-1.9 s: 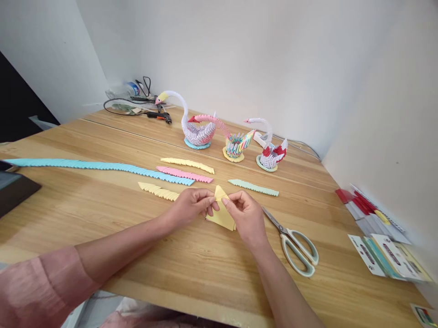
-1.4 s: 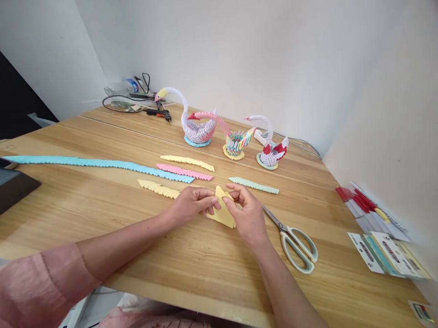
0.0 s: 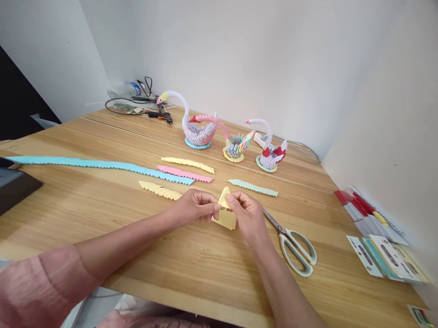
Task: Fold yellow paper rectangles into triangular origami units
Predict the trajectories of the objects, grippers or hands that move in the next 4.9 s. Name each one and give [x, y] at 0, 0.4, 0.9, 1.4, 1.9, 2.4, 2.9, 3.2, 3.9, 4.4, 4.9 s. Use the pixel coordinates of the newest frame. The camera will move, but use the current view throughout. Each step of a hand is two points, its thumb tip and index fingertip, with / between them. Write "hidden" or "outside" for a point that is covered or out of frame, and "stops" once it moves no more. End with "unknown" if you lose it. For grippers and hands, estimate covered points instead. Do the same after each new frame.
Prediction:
small folded yellow paper: [224, 198] [224, 202] [221, 194] [218, 201] [216, 202] [216, 201] [213, 203] [212, 203] [212, 203] [214, 203] [217, 201]
left hand: [224, 206]/[218, 216] [222, 213]/[212, 219] [220, 200]/[213, 207] [221, 199]/[210, 208] [221, 203]/[215, 206] [220, 196]/[211, 204] [221, 198]/[213, 204] [219, 196]/[210, 205] [221, 199]/[210, 206] [220, 200]/[213, 206] [219, 201]/[213, 206]
right hand: [227, 195]/[226, 205] [217, 201]/[223, 211] [228, 194]/[226, 193] [225, 202]/[220, 197] [223, 198]/[220, 197] [227, 198]/[223, 202] [222, 201]/[221, 205] [229, 200]/[227, 194] [224, 207]/[219, 210] [226, 204]/[223, 208] [226, 203]/[226, 202]

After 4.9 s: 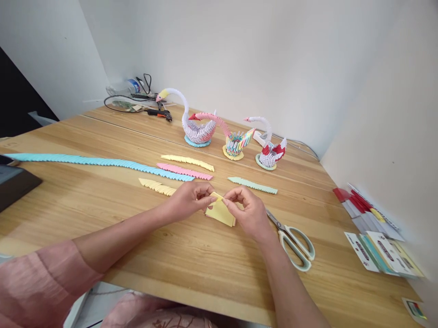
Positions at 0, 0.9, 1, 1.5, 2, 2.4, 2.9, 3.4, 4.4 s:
small folded yellow paper: [217, 198] [217, 196] [218, 199] [225, 197] stops
right hand: [226, 200]/[226, 199] [222, 199]/[218, 192] [220, 199]/[219, 205] [228, 194]/[234, 209] [227, 194]/[235, 210] [228, 194]/[236, 210] [227, 194]/[235, 212] [226, 195]/[227, 209] [225, 198]/[229, 211]

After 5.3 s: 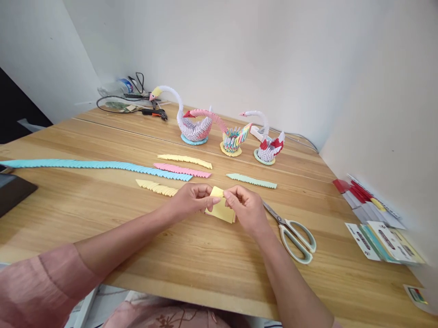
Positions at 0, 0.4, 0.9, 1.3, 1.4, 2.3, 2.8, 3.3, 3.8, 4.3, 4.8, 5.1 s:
left hand: [223, 202]/[212, 206] [221, 204]/[208, 214] [223, 209]/[209, 217] [220, 195]/[209, 206] [220, 194]/[208, 206] [222, 197]/[209, 210] [223, 199]/[209, 209] [217, 191]/[214, 197] [214, 194]/[214, 198] [219, 188]/[213, 190] [222, 200]/[219, 183] [217, 196]/[217, 183]
right hand: [225, 193]/[226, 203] [218, 198]/[219, 204] [217, 197]/[219, 206] [226, 189]/[223, 198] [228, 187]/[222, 198] [223, 191]/[225, 202] [220, 193]/[226, 205] [224, 192]/[225, 201] [220, 195]/[219, 190] [221, 194]/[218, 189] stops

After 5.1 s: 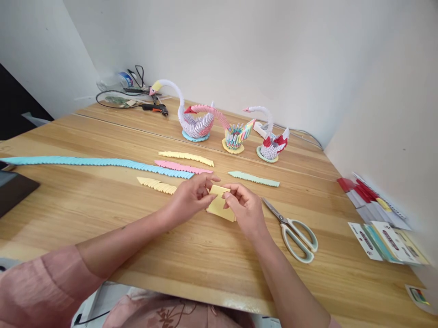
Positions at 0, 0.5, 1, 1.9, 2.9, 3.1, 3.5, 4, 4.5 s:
left hand: [218, 195]/[219, 181] [220, 188]/[219, 182] [222, 197]/[224, 191] [223, 194]/[226, 197] [220, 200]/[214, 202] [219, 201]/[214, 203] [220, 198]/[215, 201] [217, 199]/[213, 201] [215, 201]/[217, 199]

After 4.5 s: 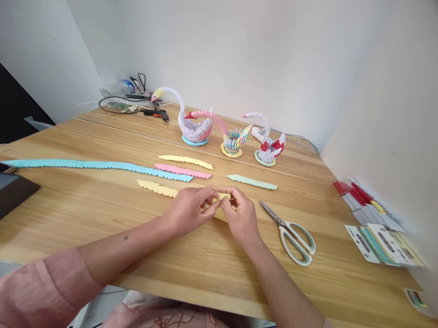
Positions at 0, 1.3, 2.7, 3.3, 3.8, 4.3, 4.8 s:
small folded yellow paper: [222, 198] [216, 197] [214, 198] [215, 196] [218, 192] stops
left hand: [214, 203]/[216, 202] [220, 195]/[224, 188] [219, 197]/[222, 191] [215, 197]/[226, 187] [213, 188]/[217, 171] [220, 197]/[214, 203] [216, 186]/[211, 199]
right hand: [224, 198]/[217, 193] [218, 197]/[216, 188] [222, 198]/[218, 203] [220, 194]/[221, 188] [224, 197]/[224, 177] [218, 198]/[219, 181] [215, 199]/[219, 183]

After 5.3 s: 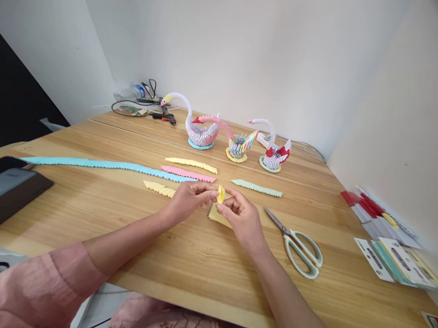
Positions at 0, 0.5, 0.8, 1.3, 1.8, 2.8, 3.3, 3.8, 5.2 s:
left hand: [219, 193]/[217, 199] [218, 196]/[213, 197] [223, 198]/[219, 200] [221, 195]/[220, 199] [221, 194]/[219, 201] [222, 200]/[220, 209] [223, 204]/[220, 212] [223, 198]/[220, 202] [223, 200]/[221, 207]
right hand: [217, 204]/[222, 188] [217, 204]/[222, 192] [226, 198]/[225, 198] [224, 199]/[223, 201] [224, 200]/[223, 203] [226, 200]/[225, 203] [227, 199]/[225, 201] [224, 200]/[227, 197] [230, 197]/[228, 198]

